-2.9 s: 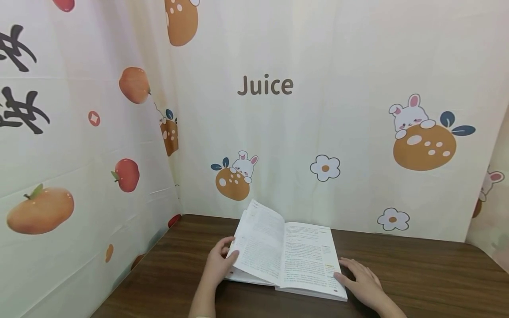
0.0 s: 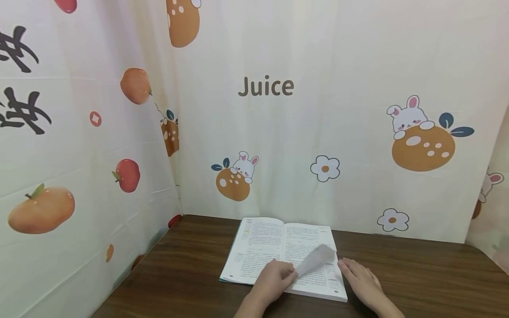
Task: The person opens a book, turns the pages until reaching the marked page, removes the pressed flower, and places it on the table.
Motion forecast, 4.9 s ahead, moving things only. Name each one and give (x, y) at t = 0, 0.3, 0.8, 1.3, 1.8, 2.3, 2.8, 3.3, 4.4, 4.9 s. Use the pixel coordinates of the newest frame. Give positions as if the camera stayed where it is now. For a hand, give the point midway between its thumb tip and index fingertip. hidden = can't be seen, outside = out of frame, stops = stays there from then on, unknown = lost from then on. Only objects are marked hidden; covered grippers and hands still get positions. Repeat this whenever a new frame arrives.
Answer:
left hand: (299, 277) (276, 253) (236, 251) (231, 271) (260, 266) (312, 289) (312, 291) (312, 290) (287, 261) (249, 252)

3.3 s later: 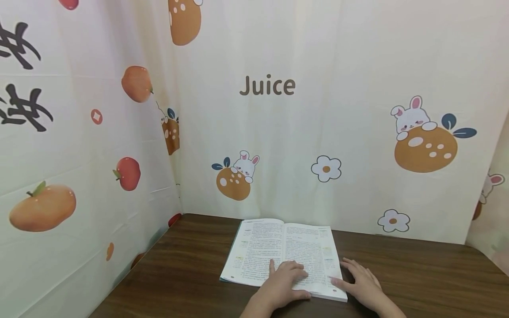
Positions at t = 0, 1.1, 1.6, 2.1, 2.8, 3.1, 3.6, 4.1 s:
left hand: (312, 290) (287, 261) (249, 252) (229, 270) (295, 274) (308, 281) stops

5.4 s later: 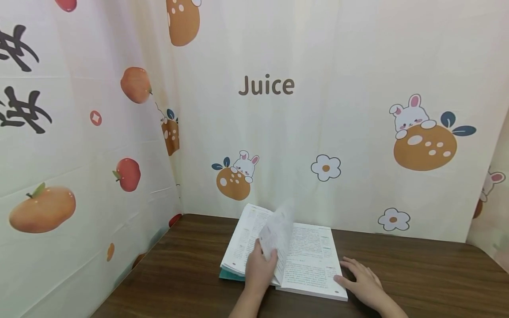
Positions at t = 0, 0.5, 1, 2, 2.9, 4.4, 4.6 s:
left hand: (272, 246) (240, 246) (242, 259) (307, 280) (306, 280) (242, 259) (248, 258)

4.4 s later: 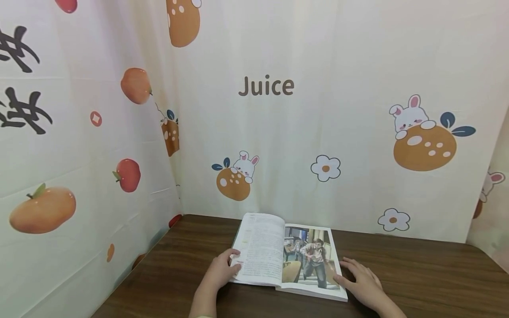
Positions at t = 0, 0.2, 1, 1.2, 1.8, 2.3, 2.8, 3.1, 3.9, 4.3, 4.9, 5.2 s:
left hand: (240, 260) (247, 260) (307, 283) (306, 284) (297, 274) (274, 249) (295, 273) (303, 280) (306, 284) (296, 268) (265, 247) (278, 259)

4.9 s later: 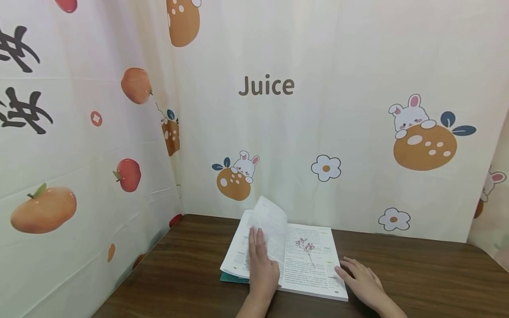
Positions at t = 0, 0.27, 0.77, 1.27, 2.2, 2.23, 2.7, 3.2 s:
pressed pink flower sprig: (306, 248) (306, 248) (306, 248) (306, 248) (373, 255) stops
left hand: (266, 247) (279, 259) (282, 262) (281, 261) (236, 255) (235, 254) (231, 247) (242, 230)
right hand: (339, 267) (338, 269) (330, 269) (317, 273) (389, 277) (389, 277) (356, 261) (345, 257)

